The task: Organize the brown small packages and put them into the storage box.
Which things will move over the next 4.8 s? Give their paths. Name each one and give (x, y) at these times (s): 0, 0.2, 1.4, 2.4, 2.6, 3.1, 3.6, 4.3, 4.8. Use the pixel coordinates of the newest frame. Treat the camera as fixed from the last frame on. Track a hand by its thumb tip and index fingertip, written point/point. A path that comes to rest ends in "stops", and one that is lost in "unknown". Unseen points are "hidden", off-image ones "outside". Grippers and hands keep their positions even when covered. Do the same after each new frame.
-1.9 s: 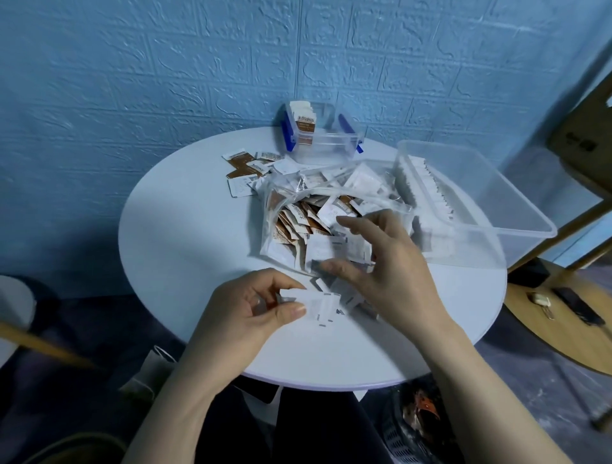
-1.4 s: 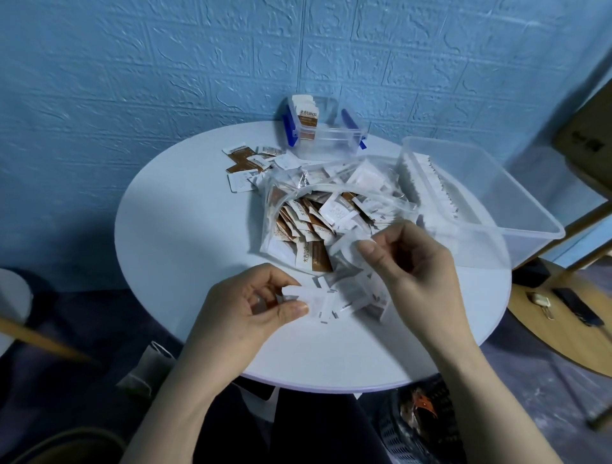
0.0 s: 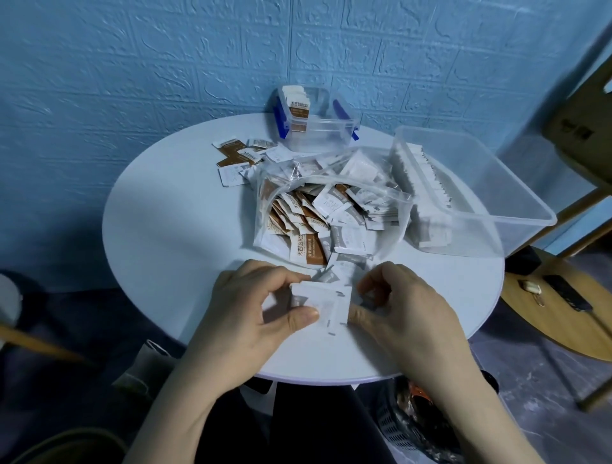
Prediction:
stack of white sachets: (320, 301) (318, 303) (311, 291) (311, 291) (309, 292) (310, 291) (311, 283) (414, 227) (475, 205)
left hand: (320, 311)/(307, 286) (326, 317)/(308, 290) (313, 306)/(301, 276) (304, 307)/(313, 278) (311, 306)/(304, 287) (308, 310)/(309, 275) (307, 299)/(311, 260) (422, 258)/(425, 215) (461, 228)/(463, 172)
right hand: (340, 306)/(361, 287) (339, 305)/(365, 290) (336, 283)/(359, 249) (337, 263)/(317, 254) (332, 257)/(321, 252) (310, 308)/(323, 290) (312, 299)/(313, 279) (415, 246)/(412, 234) (466, 214)/(460, 189)

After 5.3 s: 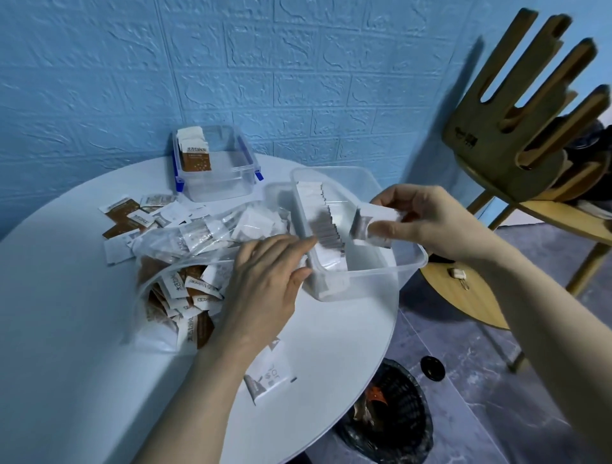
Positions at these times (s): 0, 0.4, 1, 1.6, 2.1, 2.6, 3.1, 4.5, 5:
stack of white sachets: (374, 225) (343, 255) (335, 264) (332, 254) (331, 256) hidden hidden hidden hidden
left hand: (307, 265)/(310, 238) (299, 268)/(313, 244) (299, 272)/(314, 247) (298, 274)/(314, 246) (299, 273)/(315, 246) (250, 307)/(266, 280) (224, 382)/(229, 359) (207, 407)/(205, 379) (206, 408)/(204, 374)
right hand: (370, 229)/(368, 217) (342, 263)/(341, 249) (336, 268)/(338, 262) (341, 270)/(332, 239) (342, 269)/(336, 243) (339, 262)/(342, 246) (241, 391)/(274, 335) (252, 428)/(271, 344) (250, 410)/(267, 351)

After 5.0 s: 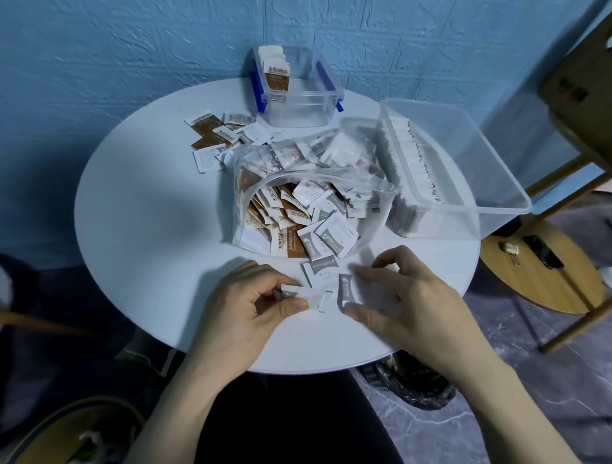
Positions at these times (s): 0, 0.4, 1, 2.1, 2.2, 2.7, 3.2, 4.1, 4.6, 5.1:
stack of white sachets: (306, 297) (306, 291) (304, 290) (307, 294) (307, 294) (314, 298) (317, 302) (311, 293) (314, 292) (332, 295)
white sachet: (361, 293) (375, 254) (324, 281) hidden hidden hidden hidden hidden hidden hidden
white sachet: (337, 234) (337, 234) (337, 234) (345, 225) (347, 227) (317, 288) hidden hidden hidden hidden
left hand: (312, 299)/(304, 274) (304, 292)/(300, 275) (302, 301)/(306, 264) (308, 301)/(303, 282) (310, 301)/(304, 279) (317, 306)/(309, 281) (320, 315)/(310, 290) (316, 303)/(306, 273) (317, 308)/(309, 276) (335, 303)/(323, 284)
right hand: (341, 313)/(352, 270) (382, 259)/(381, 250) (329, 281)/(322, 271) (351, 228)/(363, 221) (356, 229)/(368, 229) (335, 293)/(336, 294) (309, 284)/(341, 258) (342, 273)/(329, 284) (314, 307)/(318, 285) (329, 307)/(329, 283)

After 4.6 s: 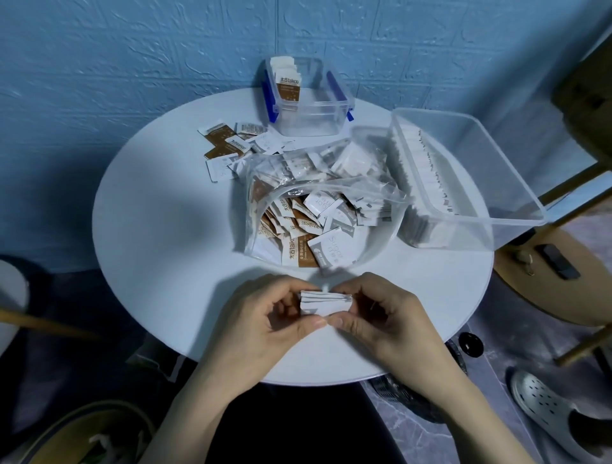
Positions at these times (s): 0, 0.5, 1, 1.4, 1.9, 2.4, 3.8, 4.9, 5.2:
stack of white sachets: (325, 303) (343, 306) (541, 202) (498, 175) (474, 185) (477, 184) hidden hidden hidden
left hand: (328, 320)/(320, 287) (346, 315)/(334, 295) (459, 237)/(434, 195) (461, 227)/(427, 213) (449, 235)/(440, 211) (456, 225)/(423, 223) (427, 209)/(433, 210) (438, 214)/(438, 217) (453, 219)/(444, 222)
right hand: (325, 318)/(329, 296) (340, 318)/(340, 295) (542, 221)/(532, 203) (490, 185)/(500, 171) (467, 192)/(475, 178) (471, 190)/(479, 172) (439, 219)/(447, 214) (485, 203)/(471, 213) (478, 209)/(468, 221)

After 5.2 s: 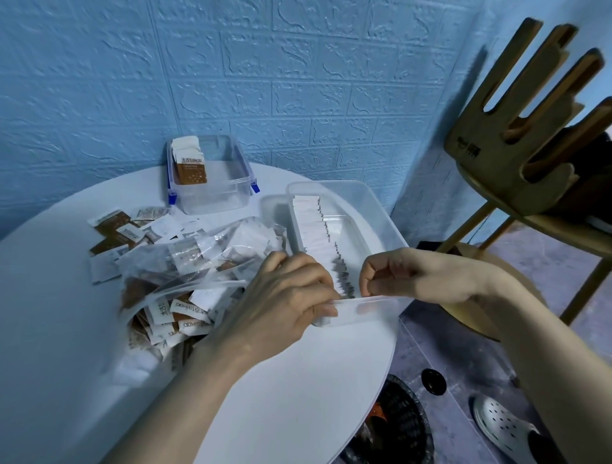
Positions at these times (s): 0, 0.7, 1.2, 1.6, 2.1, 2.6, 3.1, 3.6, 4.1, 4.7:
left hand: (338, 300)/(336, 300) (334, 301)/(328, 290) (341, 310)/(312, 276) (341, 311)/(316, 281) (340, 312)/(326, 279) (322, 295)/(315, 299) (180, 386)/(185, 363) (125, 375)/(140, 363) (107, 377)/(126, 333) (156, 459)/(173, 406)
right hand: (360, 287)/(357, 298) (354, 262)/(334, 240) (378, 266)/(341, 244) (375, 276)/(336, 263) (368, 284)/(326, 269) (337, 317)/(330, 284) (262, 389)/(243, 375) (147, 367)/(146, 312) (194, 377)/(161, 365) (211, 415)/(200, 366)

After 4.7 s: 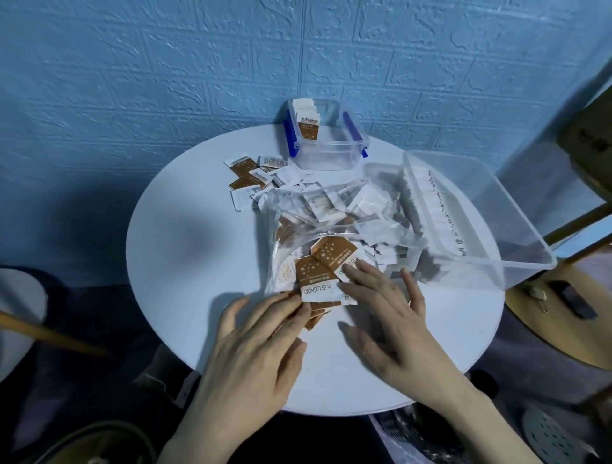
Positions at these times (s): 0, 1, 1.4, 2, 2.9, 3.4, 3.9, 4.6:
brown and white sugar packet: (318, 279) (318, 279) (318, 280) (268, 297) (267, 312) (262, 300) (256, 302) (253, 311)
brown and white sugar packet: hidden hidden hidden (312, 282) (290, 300) (296, 292) (284, 285) (275, 314)
left hand: (303, 343)/(308, 312) (315, 303)/(311, 297) (312, 296)/(308, 275) (262, 283)/(264, 281) (262, 295)/(281, 293) (256, 284)/(271, 282) (269, 300)/(267, 286) (278, 312)/(276, 301)
right hand: (344, 324)/(339, 284) (343, 255)/(351, 237) (335, 262)/(332, 240) (318, 275)/(320, 256) (300, 288)/(305, 285) (314, 276)/(320, 283) (286, 301)/(304, 306) (267, 289)/(266, 273)

